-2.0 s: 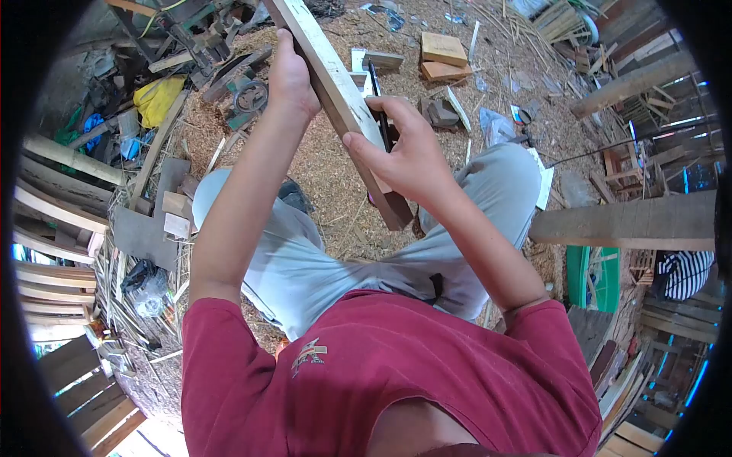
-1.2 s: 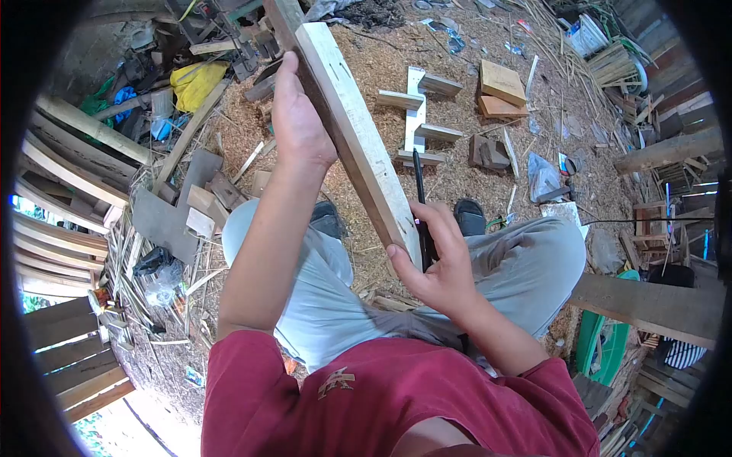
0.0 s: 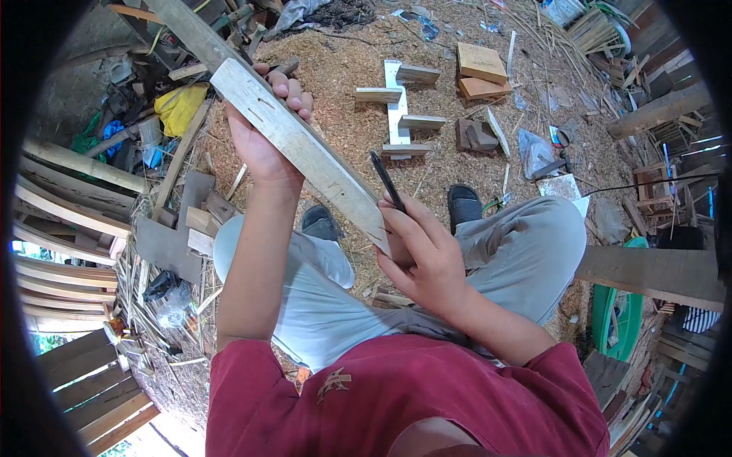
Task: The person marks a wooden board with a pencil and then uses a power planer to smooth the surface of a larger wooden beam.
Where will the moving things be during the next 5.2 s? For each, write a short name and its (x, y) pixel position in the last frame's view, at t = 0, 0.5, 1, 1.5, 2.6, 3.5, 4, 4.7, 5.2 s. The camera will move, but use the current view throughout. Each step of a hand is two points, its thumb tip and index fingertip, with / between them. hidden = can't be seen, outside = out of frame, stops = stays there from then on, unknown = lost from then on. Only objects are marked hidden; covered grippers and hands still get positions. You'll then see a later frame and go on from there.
long dark wooden beam: (208, 48) (219, 46) (309, 161) (305, 158) (217, 54) (201, 45) (211, 37) (275, 40) (275, 32)
short pale wooden board: (302, 151) (311, 141) (323, 149) (319, 147) (316, 150) (303, 169) (303, 159) (338, 155) (339, 157)
black pencil: (389, 186) (397, 182) (393, 183) (394, 183) (397, 186) (404, 187) (395, 211) (407, 207) (419, 202)
left hand: (233, 88)/(266, 66) (229, 90)/(273, 69) (232, 89)/(285, 74) (229, 92)/(281, 71) (264, 85)/(276, 72) (230, 93)/(261, 57) (233, 92)/(270, 44) (295, 77)/(323, 80) (288, 76)/(320, 82)
right hand: (386, 251)/(387, 212) (387, 245)/(392, 203) (378, 244)/(385, 208) (382, 245)/(386, 207) (386, 248)/(391, 208) (375, 261)/(394, 201) (379, 251)/(389, 226) (386, 230)/(392, 222) (381, 242)/(407, 195)

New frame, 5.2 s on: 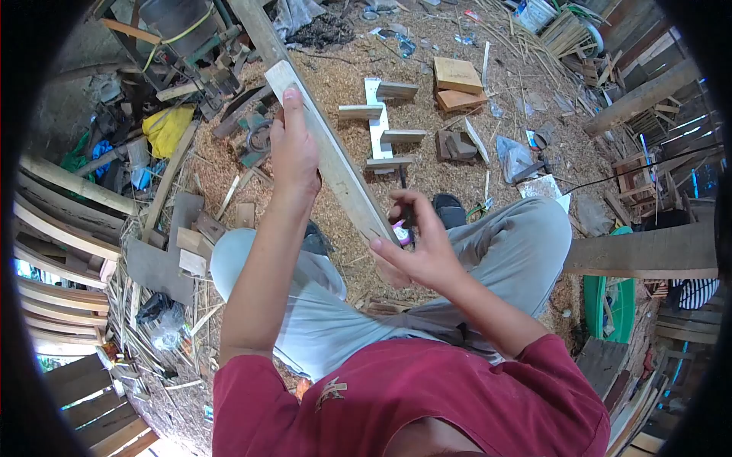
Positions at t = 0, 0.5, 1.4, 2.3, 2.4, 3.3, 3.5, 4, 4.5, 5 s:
long dark wooden beam: (272, 51) (304, 42) (311, 43) (326, 152) (326, 152) (277, 33) (281, 32) (292, 126) (302, 90) (285, 33)
short pale wooden board: (332, 166) (344, 174) (351, 177) (332, 175) (328, 173) (325, 167) (325, 169) (309, 164) (320, 166) (327, 166)
black pencil: (406, 203) (415, 137) (380, 99) (402, 295) (401, 305) (367, 164) (353, 139) (396, 294) (386, 143) (363, 108)
left hand: (283, 92)/(311, 99) (314, 92)/(332, 95) (322, 91)/(337, 98) (283, 85)/(301, 93) (280, 83)/(296, 92) (290, 82)/(307, 88) (292, 81)/(309, 85) (247, 82)/(275, 86) (282, 80)/(300, 84) (293, 83)/(312, 84)
right hand: (374, 242)/(395, 199) (412, 142)/(402, 123) (370, 108)/(371, 94) (417, 329)/(417, 315) (417, 334)/(418, 323) (358, 174)/(358, 160) (341, 153)/(352, 136) (416, 322)/(417, 309) (375, 154)/(378, 141) (348, 120)/(354, 104)

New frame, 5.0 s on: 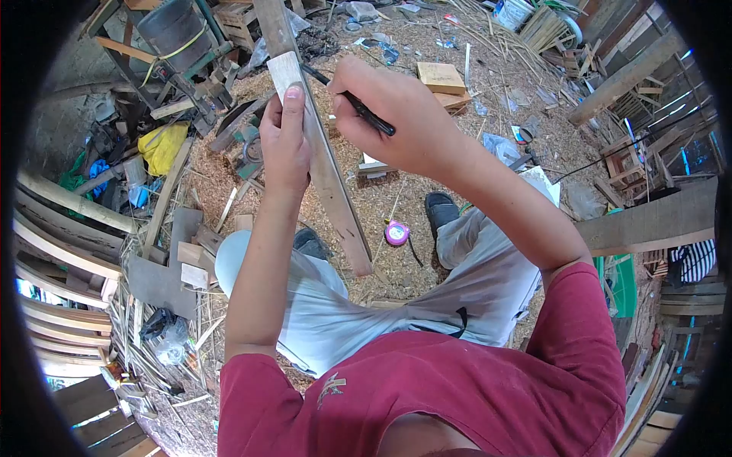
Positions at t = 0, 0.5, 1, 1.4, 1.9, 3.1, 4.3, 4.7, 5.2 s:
long dark wooden beam: (280, 43) (274, 123) (271, 93) (292, 153) (286, 159) (306, 132) hidden hidden hidden
short pale wooden board: (321, 169) (292, 163) (316, 150) (395, 142) (341, 173) (341, 173) (341, 173) hidden hidden
black pencil: (352, 101) (409, 263) (384, 167) (404, 210) hidden hidden hidden hidden hidden
left hand: (290, 86)/(306, 88) (230, 86)/(250, 86) (241, 98)/(276, 91) (223, 109)/(274, 104) (221, 110)/(266, 104) (285, 113)/(313, 116) unknown
right hand: (341, 112)/(345, 97) (426, 282)/(415, 274) (360, 225)/(371, 198) (382, 206)/(400, 194) (383, 221)/(387, 218) (364, 204)/(348, 223) (54, 97)/(109, 110) unknown

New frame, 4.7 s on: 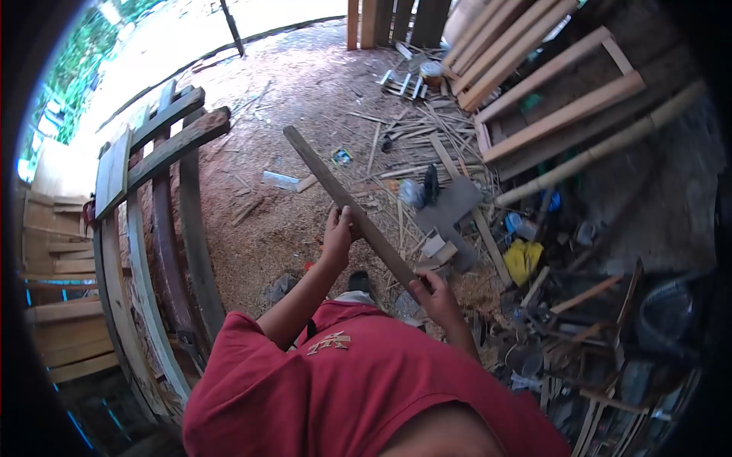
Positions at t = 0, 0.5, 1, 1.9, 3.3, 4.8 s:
long dark wooden beam: (352, 211) (299, 108) (276, 30) (208, 5) (113, 65) (65, 177)
left hand: (351, 209)/(353, 206) (299, 116)/(299, 111) (275, 34)/(273, 35) (218, 2)/(216, 5) (118, 61)/(117, 69) (66, 178)/(65, 178)
right hand: (412, 282)/(417, 273) (362, 139)/(366, 142) (320, 31)/(319, 35) outside/(236, 2) (130, 42)/(129, 46) (56, 188)/(55, 191)

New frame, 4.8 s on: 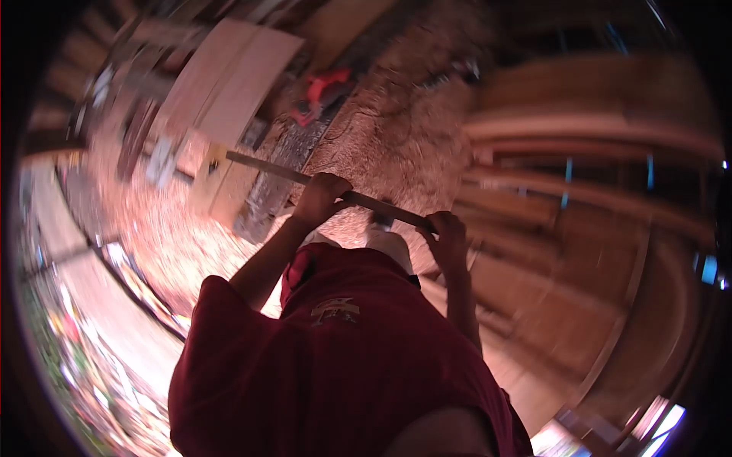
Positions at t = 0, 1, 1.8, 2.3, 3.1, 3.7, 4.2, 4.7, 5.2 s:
long dark wooden beam: (343, 194) (293, 166) (314, 166) (320, 144) (302, 149) (312, 142) (314, 143) (316, 136) (338, 107)
red power planer: (323, 94) (323, 94) (313, 98) (327, 59) (331, 61) (326, 63) (333, 63) (335, 61) (342, 57)
left hand: (351, 207)/(347, 193) (294, 152)/(285, 189) (321, 158)/(322, 152) (327, 127)/(326, 140) (304, 139)/(304, 152) (317, 127)/(318, 140) (317, 130)/(320, 138) (315, 130)/(318, 139) (352, 126)/(349, 125)
right hand: (419, 229)/(431, 221) (356, 121)/(344, 113) (326, 88)/(322, 87) (347, 50)/(347, 49) (348, 51)/(349, 50) (343, 52)/(343, 52) (349, 51)/(349, 51) (353, 49)/(352, 49) (360, 44)/(357, 45)

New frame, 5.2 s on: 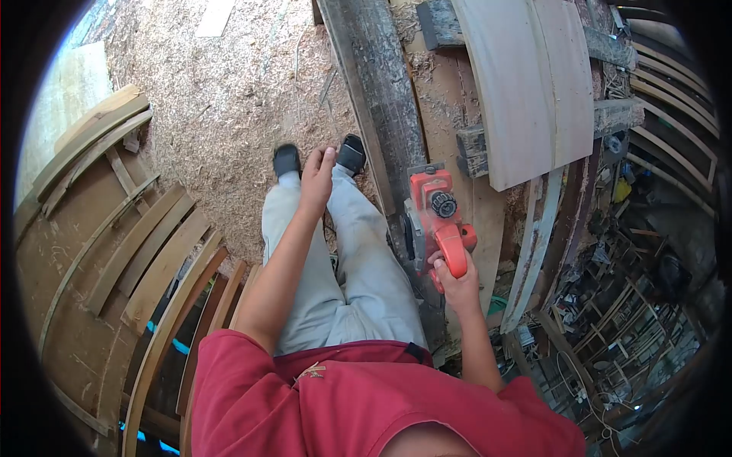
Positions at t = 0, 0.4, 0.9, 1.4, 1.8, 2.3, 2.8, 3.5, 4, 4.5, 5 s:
red power planer: (439, 219) (419, 251) (402, 264) (401, 259) (403, 258) (403, 254) (405, 242) (401, 219) (397, 189) (386, 145) (372, 80)
left hand: (330, 149)/(337, 147) (326, 175)/(330, 172) (319, 203)/(321, 199) (320, 203)/(322, 198) (315, 198)/(319, 196) (318, 194)/(323, 192) (320, 176)/(328, 172) (319, 165)/(328, 164) (304, 148)/(318, 147) (283, 115)/(302, 110) (260, 67)/(285, 59)
right hand: (438, 260)/(439, 253) (422, 282)/(423, 277) (409, 293)/(409, 291) (413, 283)/(407, 292) (415, 282)/(409, 289) (414, 279)/(409, 285) (415, 272)/(410, 273) (410, 250)/(407, 248) (407, 221)/(405, 221) (399, 175)/(396, 180) (386, 104)/(385, 116)

